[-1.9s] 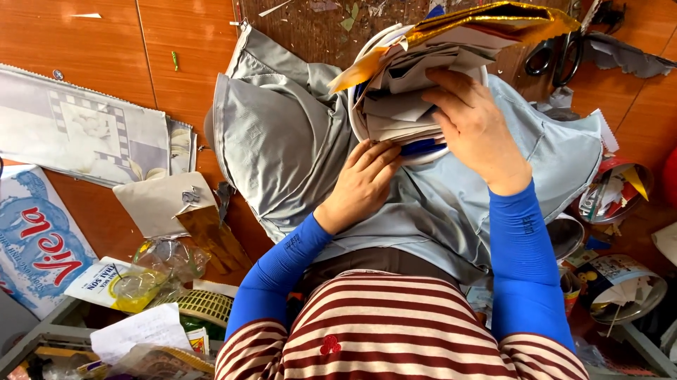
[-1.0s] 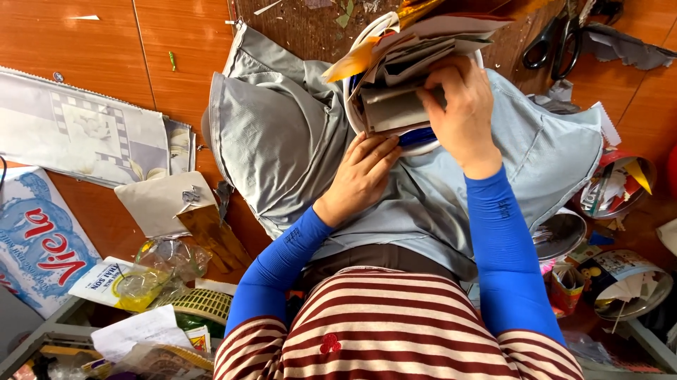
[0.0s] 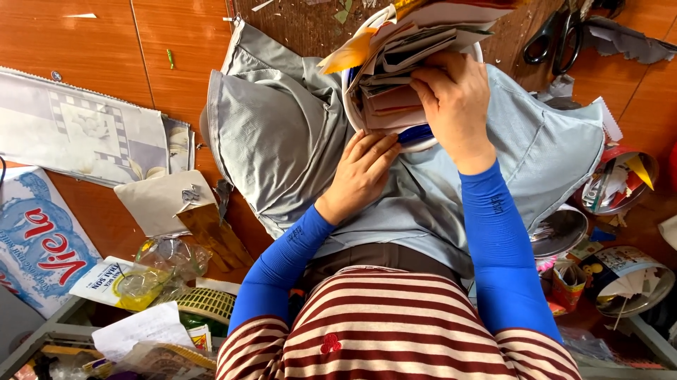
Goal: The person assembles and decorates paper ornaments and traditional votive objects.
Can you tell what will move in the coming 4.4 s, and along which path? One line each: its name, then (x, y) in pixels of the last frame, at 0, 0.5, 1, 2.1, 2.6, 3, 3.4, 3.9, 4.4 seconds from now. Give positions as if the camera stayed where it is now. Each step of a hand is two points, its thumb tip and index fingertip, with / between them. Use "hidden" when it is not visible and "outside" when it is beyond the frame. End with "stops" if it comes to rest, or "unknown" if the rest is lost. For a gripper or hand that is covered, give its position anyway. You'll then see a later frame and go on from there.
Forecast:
white plastic bucket: (413, 81) (414, 75) (414, 77) (403, 81) (398, 85) (403, 89) (407, 90) (411, 79) (415, 81)
bunch of paper and foil sheets: (417, 53) (419, 46) (417, 45) (401, 50) (396, 57) (402, 63) (414, 72) (428, 68) (428, 80)
left hand: (384, 165)/(399, 144) (383, 163)/(399, 142) (379, 162)/(400, 140) (383, 134)/(396, 121) (382, 127)/(391, 106) (369, 125)/(390, 104) (360, 122)/(371, 110) (391, 147)/(386, 101) (385, 169)/(413, 141)
right hand: (416, 83)/(418, 76) (425, 93)/(423, 90) (416, 100)/(418, 79) (429, 92)/(421, 88) (422, 135)/(410, 136) (427, 132)/(405, 117) (450, 102)/(453, 78) (443, 153)/(430, 144) (509, 107)/(495, 107)

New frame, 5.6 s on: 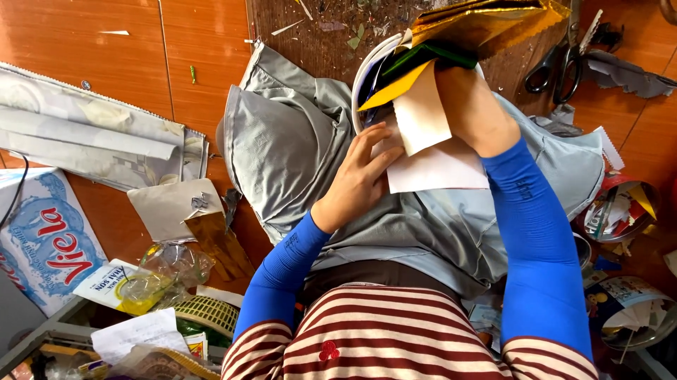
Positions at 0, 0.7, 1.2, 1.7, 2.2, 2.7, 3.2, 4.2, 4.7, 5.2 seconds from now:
white plastic bucket: (415, 97) (416, 103) (412, 104) (419, 107) (426, 106) (429, 99) (425, 103) (434, 99) stops
bunch of paper and foil sheets: (427, 91) (432, 84) (428, 89) (429, 110) (431, 112) (430, 99) (429, 81) (441, 79) (447, 80) (451, 75)
beige rectangular paper piece: (422, 110) (472, 74) (462, 108) (427, 133) (430, 134) (427, 141) (433, 148) hidden hidden hidden
left hand: (387, 171)/(402, 150) (385, 158)/(385, 108) (397, 177)/(394, 126) (390, 169)/(392, 154) (374, 134)/(393, 111) (384, 103)/(390, 93) (387, 90)/(411, 68) (391, 98)/(407, 85) (393, 99)/(406, 88) (390, 94)/(406, 86)
right hand: (447, 93)/(442, 79) (517, 74)/(510, 74) (512, 108)/(504, 101) (441, 162)/(440, 159) (447, 173)/(427, 159) (432, 173)/(426, 157) (422, 103)/(414, 99) (423, 86)/(414, 67) (413, 89)/(403, 72) (409, 92)/(395, 75)

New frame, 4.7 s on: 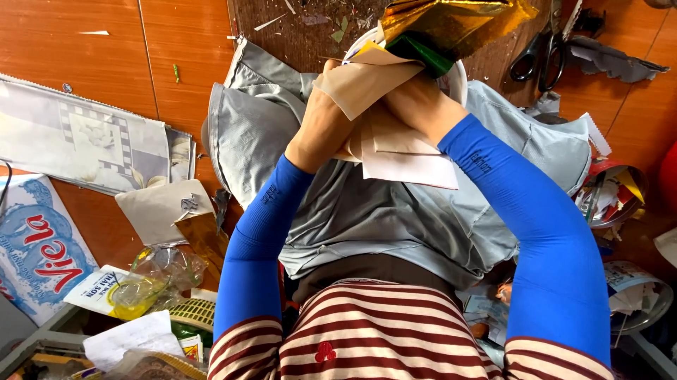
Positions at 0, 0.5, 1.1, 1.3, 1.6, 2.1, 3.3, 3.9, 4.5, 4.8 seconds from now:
white plastic bucket: (403, 93) (403, 91) (399, 90) (397, 94) (404, 98) (385, 100) (383, 107) (386, 107) (388, 106) (385, 110)
bunch of paper and foil sheets: (410, 76) (414, 71) (419, 68) (429, 77) (436, 76) (428, 82) (429, 92) (430, 92) (430, 87) (434, 80)
left hand: (362, 95)/(373, 84) (359, 90)/(373, 81) (362, 93)/(367, 83) (356, 94)/(371, 78) (365, 96)/(374, 83) (379, 153)/(394, 129) (378, 162)/(394, 135) (379, 161)/(394, 133) (385, 159)/(397, 136) (383, 167)/(395, 145)
right hand: (380, 88)/(369, 73) (376, 92)/(361, 77) (387, 92)/(372, 73) (402, 98)/(393, 90) (408, 89)/(406, 81) (400, 91)/(397, 79) (406, 91)/(401, 80) (414, 109)/(399, 84) (403, 110)/(390, 95) (420, 92)/(405, 78)

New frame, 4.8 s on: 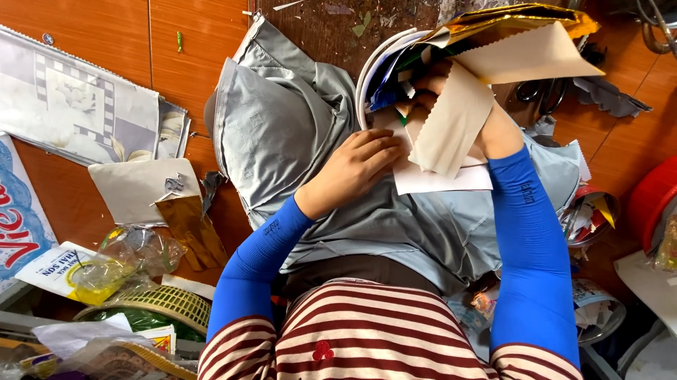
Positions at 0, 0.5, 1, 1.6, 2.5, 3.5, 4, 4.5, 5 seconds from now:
white plastic bucket: (418, 94) (418, 94) (418, 94) (418, 94) (418, 94) (418, 94) (404, 124) (403, 125) (406, 107)
bunch of paper and foil sheets: (444, 91) (439, 87) (435, 89) (435, 84) (405, 107) (405, 145) (399, 156) (399, 156) (408, 122)
left hand: (390, 168)/(404, 148) (399, 142)/(433, 112) (401, 108)/(420, 90) (398, 101)/(412, 73) (371, 121)/(364, 76) (384, 113)/(403, 84) (372, 173)/(380, 162) (368, 141)/(380, 132) (338, 126)/(339, 100)
right hand: (428, 103)/(416, 87) (414, 127)/(395, 98) (415, 124)/(409, 115) (452, 87)/(452, 74) (427, 146)/(411, 129) (424, 172)/(409, 152) (434, 164)/(444, 144) (426, 166)/(420, 152) (430, 139)/(441, 106)

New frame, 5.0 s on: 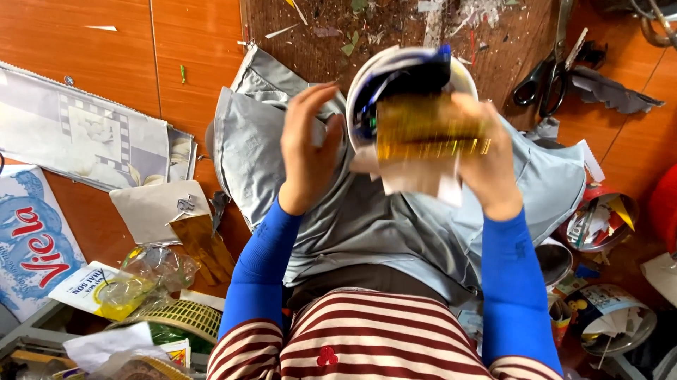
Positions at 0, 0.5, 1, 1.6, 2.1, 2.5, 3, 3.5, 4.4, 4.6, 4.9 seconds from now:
bunch of paper and foil sheets: (417, 122) (432, 96) (424, 95) (420, 93) (422, 94) (418, 90) (424, 83) (423, 84) (413, 88) (413, 89) (419, 94)
left hand: (344, 126)/(344, 101) (367, 172)/(361, 164) (386, 191)/(390, 182) (379, 162)/(397, 134) (377, 150)/(397, 112) (392, 147)/(393, 97) (393, 152)/(390, 146) (393, 157)/(383, 155) (381, 147)/(381, 136) (382, 148)/(386, 133) (380, 153)/(396, 130)
right hand: (440, 140)/(451, 106) (491, 125)/(506, 96) (467, 141)/(470, 128) (477, 136)/(488, 122) (443, 160)/(426, 149) (440, 163)/(424, 151) (436, 122)/(423, 99) (439, 127)/(425, 92) (428, 133)/(425, 119) (428, 142)/(423, 126) (431, 139)/(424, 124)

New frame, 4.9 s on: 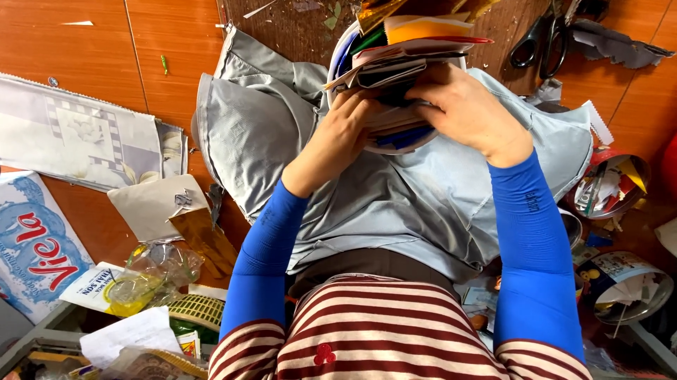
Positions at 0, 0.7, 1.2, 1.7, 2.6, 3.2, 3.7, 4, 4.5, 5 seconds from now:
white plastic bucket: (397, 84) (400, 86) (395, 84) (394, 84) (390, 91) (399, 98) (395, 99) (393, 91) stops
bunch of paper and foil sheets: (402, 63) (404, 63) (399, 60) (397, 59) (396, 63) (407, 83) (403, 91) (397, 81) (393, 73) (392, 68)
left hand: (367, 132)/(379, 106) (361, 130)/(379, 106) (368, 132)/(378, 95) (366, 128)/(374, 107) (359, 141)/(374, 94) (358, 182)/(376, 159) (357, 177)/(370, 155) (357, 163)/(366, 132) (352, 138)/(362, 98) (348, 136)/(362, 93)
right hand: (419, 112)/(410, 96) (424, 95)/(424, 86) (413, 109)/(411, 98) (409, 89)/(414, 84) (415, 127)/(409, 122) (402, 133)/(408, 119) (410, 131)/(409, 120) (420, 155)/(406, 142) (417, 153)/(404, 146) (409, 154)/(403, 144)

